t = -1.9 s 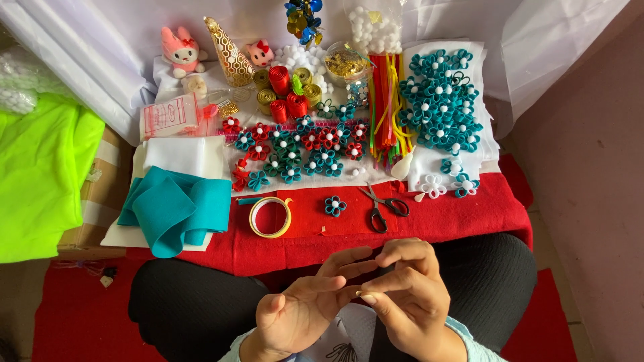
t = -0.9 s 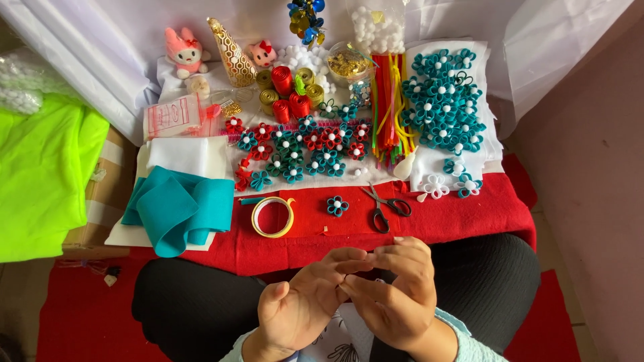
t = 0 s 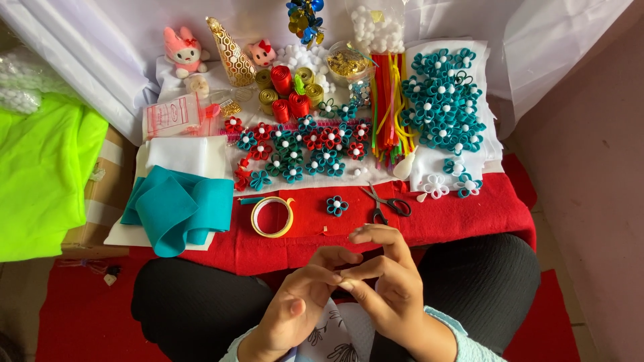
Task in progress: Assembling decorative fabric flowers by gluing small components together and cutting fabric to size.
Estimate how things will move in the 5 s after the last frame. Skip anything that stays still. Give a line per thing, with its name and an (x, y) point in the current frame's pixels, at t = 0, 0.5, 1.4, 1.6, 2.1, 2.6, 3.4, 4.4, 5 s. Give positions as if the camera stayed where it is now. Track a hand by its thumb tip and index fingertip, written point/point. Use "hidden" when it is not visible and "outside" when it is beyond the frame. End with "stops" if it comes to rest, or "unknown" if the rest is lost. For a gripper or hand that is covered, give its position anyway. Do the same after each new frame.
tiny scrap of tape: (337, 279) hidden hidden (312, 273) (334, 278) hidden hidden hidden hidden
left hand: (304, 299)/(340, 286) (324, 292)/(320, 256) (332, 284)/(331, 279) (307, 277)/(279, 250) (329, 280)/(307, 265) (335, 288)/(316, 257) (328, 288)/(304, 251) (325, 282)/(321, 271) (320, 271)/(304, 262)
right hand: (342, 286)/(343, 280) (351, 285)/(354, 283) (363, 268)/(337, 284) (371, 265)/(343, 284) (373, 273)/(339, 290) (367, 278)/(337, 294) (370, 293)/(333, 289) (368, 293)/(330, 293) (380, 298)/(363, 306)

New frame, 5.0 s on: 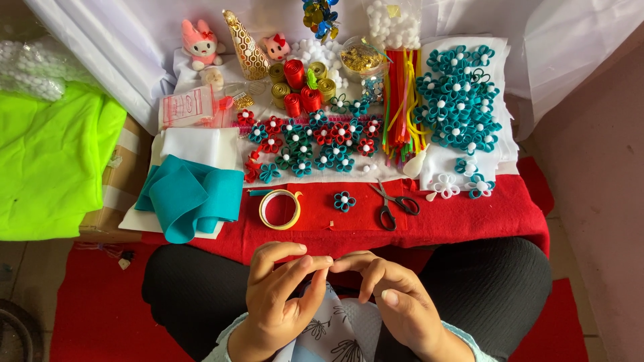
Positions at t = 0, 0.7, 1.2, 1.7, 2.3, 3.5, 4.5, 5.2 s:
tiny scrap of tape: hidden hidden (320, 258) (327, 261) (336, 266) (318, 264) (284, 222) (316, 221)
left hand: (326, 267)/(310, 257) (320, 258)/(302, 239) (312, 262)/(281, 230) (329, 261)/(321, 259) (327, 275)/(305, 247) (312, 266)/(281, 239) (279, 228)/(255, 197) (314, 227)/(304, 201)
right hand: (385, 298)/(367, 305) (405, 272)/(387, 289) (396, 266)/(380, 283) (395, 262)/(388, 281) (396, 260)/(383, 279) (385, 278)/(377, 289) (369, 270)/(368, 278) (385, 254)/(381, 257)

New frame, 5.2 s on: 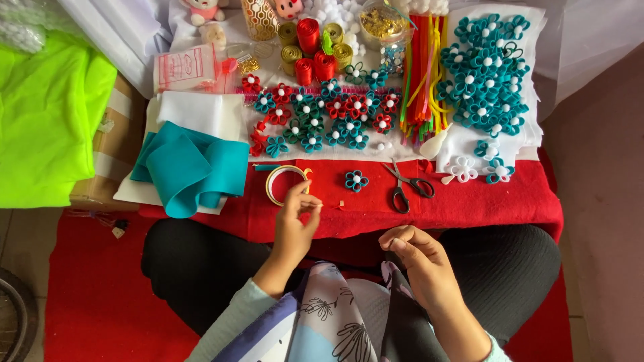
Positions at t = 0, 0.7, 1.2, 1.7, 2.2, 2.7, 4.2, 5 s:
teal fabric flower with white bead: (355, 181) (355, 181) (355, 181) (355, 181) (355, 181) (355, 181) (363, 150) (325, 123)
tiny scrap of tape: (321, 205) (339, 200) (338, 199) hidden hidden hidden hidden hidden
left hand: (319, 211)/(309, 183) (336, 201)/(331, 172) (335, 201)/(330, 172) (335, 202)/(334, 175) (332, 202)/(332, 172) (335, 202)/(339, 175) (258, 224)/(252, 212) (262, 219)/(259, 209)
right hand: (397, 245)/(393, 249) (392, 241)/(389, 246) (391, 240)/(387, 245) (389, 240)/(386, 245) (388, 240)/(384, 245) (388, 241)/(383, 246) (375, 161)/(375, 155) (340, 152)/(320, 160)

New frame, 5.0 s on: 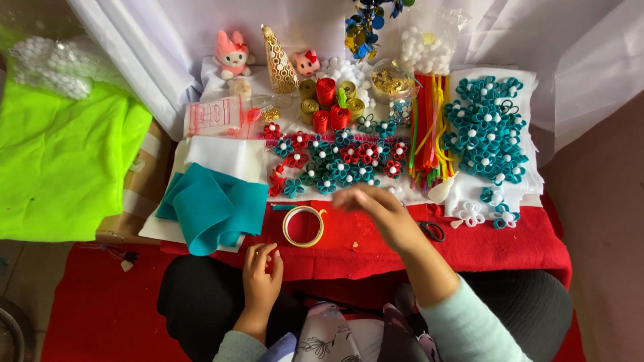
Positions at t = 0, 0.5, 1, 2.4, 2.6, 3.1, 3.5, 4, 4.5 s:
black-handled scissors: (423, 228) (423, 228) (423, 228) (425, 252) (423, 261) (422, 265) (424, 265) (419, 272) (382, 299)
long teal felt sheet: (209, 207) (209, 207) (207, 204) (221, 205) (239, 208) (287, 232) (311, 239) (314, 238) (311, 228)
left hand: (278, 256)/(276, 246) (273, 249)/(274, 242) (234, 243)/(217, 232) (217, 232)/(225, 218) (241, 242)/(246, 222) (309, 277)/(290, 239) (356, 283)/(347, 269) (371, 280)/(367, 276) (361, 264)/(350, 258)

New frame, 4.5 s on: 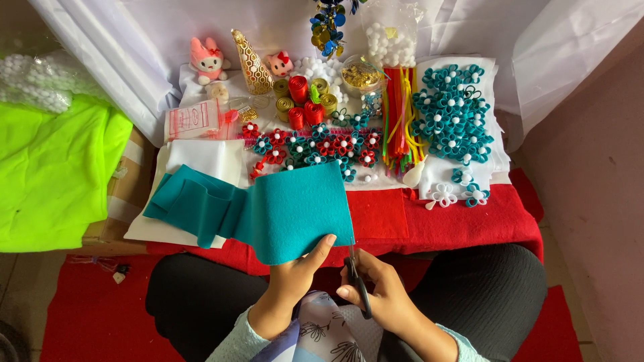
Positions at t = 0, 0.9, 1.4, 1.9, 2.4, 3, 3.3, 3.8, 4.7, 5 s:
black-handled scissors: (354, 275) (352, 272) (351, 270) (351, 268) (351, 268) (351, 265) (352, 269) (354, 265) stops
right hand: (337, 293)/(340, 272) (335, 291)/(342, 280) (334, 289)/(343, 281) (333, 288)/(346, 283) (334, 285)/(348, 285) (333, 283)/(349, 286) (333, 285)/(348, 286) (334, 281)/(349, 283) stops

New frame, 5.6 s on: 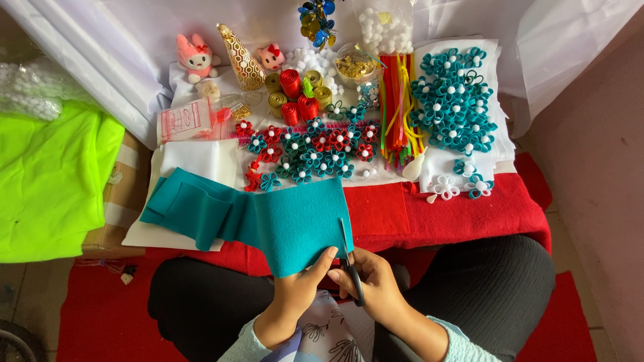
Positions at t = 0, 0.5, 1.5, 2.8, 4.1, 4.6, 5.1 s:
black-handled scissors: (348, 261) (348, 261) (349, 256) (351, 253) (354, 248) stops
left hand: (332, 254)/(323, 246) (332, 253)/(322, 244) (332, 255)/(321, 242) (335, 257)/(327, 246) (336, 259)/(330, 253) stops
right hand: (331, 276)/(344, 278) (331, 276)/(347, 278) (333, 273)/(344, 273) (334, 267)/(343, 266) (336, 260)/(346, 264) (338, 259)/(341, 259) (338, 256)/(343, 258)

